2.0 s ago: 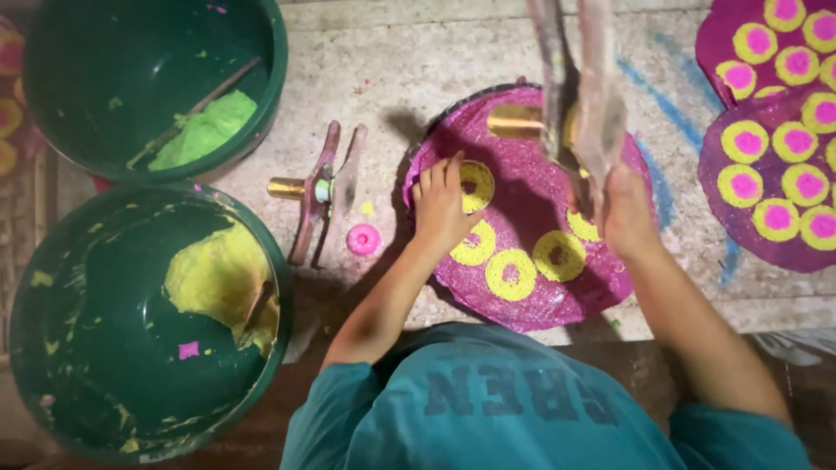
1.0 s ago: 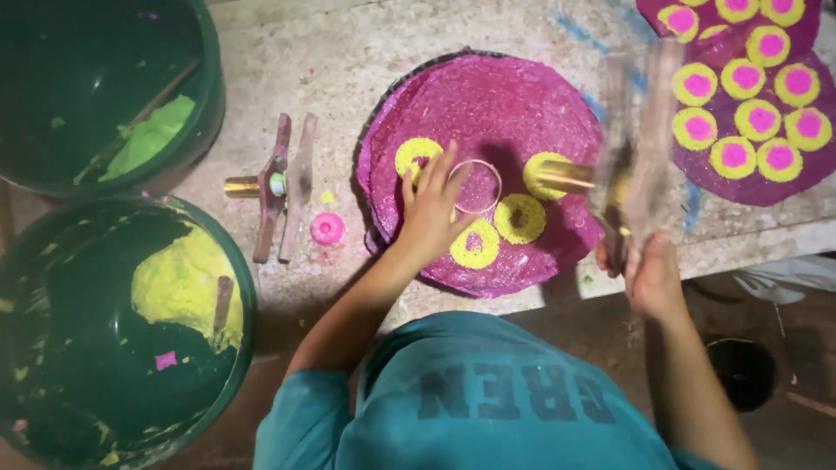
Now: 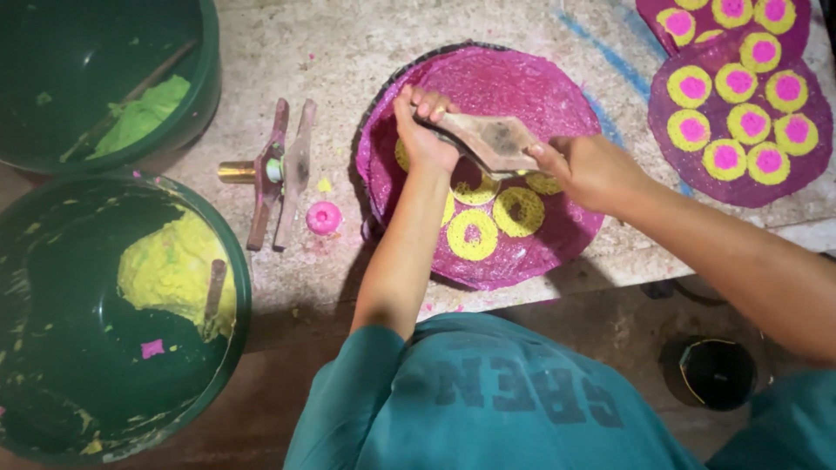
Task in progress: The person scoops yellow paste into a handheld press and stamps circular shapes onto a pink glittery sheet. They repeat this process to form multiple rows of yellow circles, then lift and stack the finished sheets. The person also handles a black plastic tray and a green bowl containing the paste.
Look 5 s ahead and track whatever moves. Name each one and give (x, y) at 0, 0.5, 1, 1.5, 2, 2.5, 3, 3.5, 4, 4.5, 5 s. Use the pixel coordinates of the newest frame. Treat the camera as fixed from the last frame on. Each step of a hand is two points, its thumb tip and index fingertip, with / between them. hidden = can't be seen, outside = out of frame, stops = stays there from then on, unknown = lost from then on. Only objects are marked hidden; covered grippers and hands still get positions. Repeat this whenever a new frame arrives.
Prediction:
wooden hand press with brass barrel and yellow paste: (494, 145) (489, 157) (561, 112) (603, 158) (634, 163) (579, 192) (325, 290) outside (25, 388) outside (37, 315)
thin white ring mold: (474, 184) (474, 184) (476, 178) (475, 180) (484, 138) (475, 110) stops
wooden spatula with yellow paste: (214, 294) (214, 294) (214, 294) (214, 294) (214, 294) (214, 294) (214, 294) (214, 294) (205, 296) (197, 298) (76, 273)
left hand: (404, 86)/(414, 106) (404, 94)/(412, 114) (490, 173)/(458, 136) (490, 207)/(461, 144) (503, 174)/(478, 101) (557, 258)/(573, 193) (381, 319)/(379, 289) (163, 468)/(184, 433) (18, 444)/(66, 409) (38, 362)/outside (62, 323)/outside
right hand: (533, 151)/(546, 158) (528, 156)/(540, 168) (609, 138)/(598, 162) (643, 200)/(602, 202) (665, 213)/(618, 221) (601, 229)/(562, 265) (415, 313)/(414, 274) outside/(206, 425) (105, 251)/(54, 245) (212, 283)/(203, 281) (108, 262)/(83, 249)

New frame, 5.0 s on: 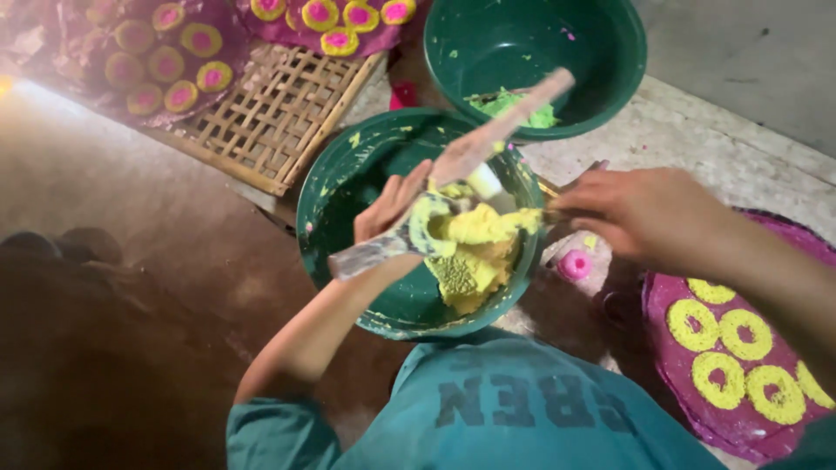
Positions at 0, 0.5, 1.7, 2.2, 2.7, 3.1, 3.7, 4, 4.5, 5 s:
wooden hand press with brass barrel and yellow paste: (438, 209) (390, 177) (434, 186) (459, 233) (457, 215) (406, 193) (405, 180) (384, 164) (547, 293) (710, 424)
wooden spatula with yellow paste: (529, 217) (514, 194) (517, 204) (535, 250) (543, 227) (465, 208) (467, 241) (457, 239) stops
left hand: (438, 223)/(437, 183) (418, 201)/(391, 157) (440, 197)/(441, 159) (468, 247)/(476, 201) (473, 251)/(465, 195) (424, 212)/(405, 169) (410, 193)/(399, 146) (394, 182)/(370, 134) (494, 337)/(526, 304) (694, 453)/(713, 416)
right hand: (568, 231)/(547, 206) (572, 236)/(544, 202) (552, 219)/(530, 217) (523, 262)/(521, 250) (530, 252)/(532, 247) (491, 253)/(481, 221) (484, 253)/(474, 241) (490, 259)/(479, 240) (676, 275)/(603, 187) outside/(827, 466)

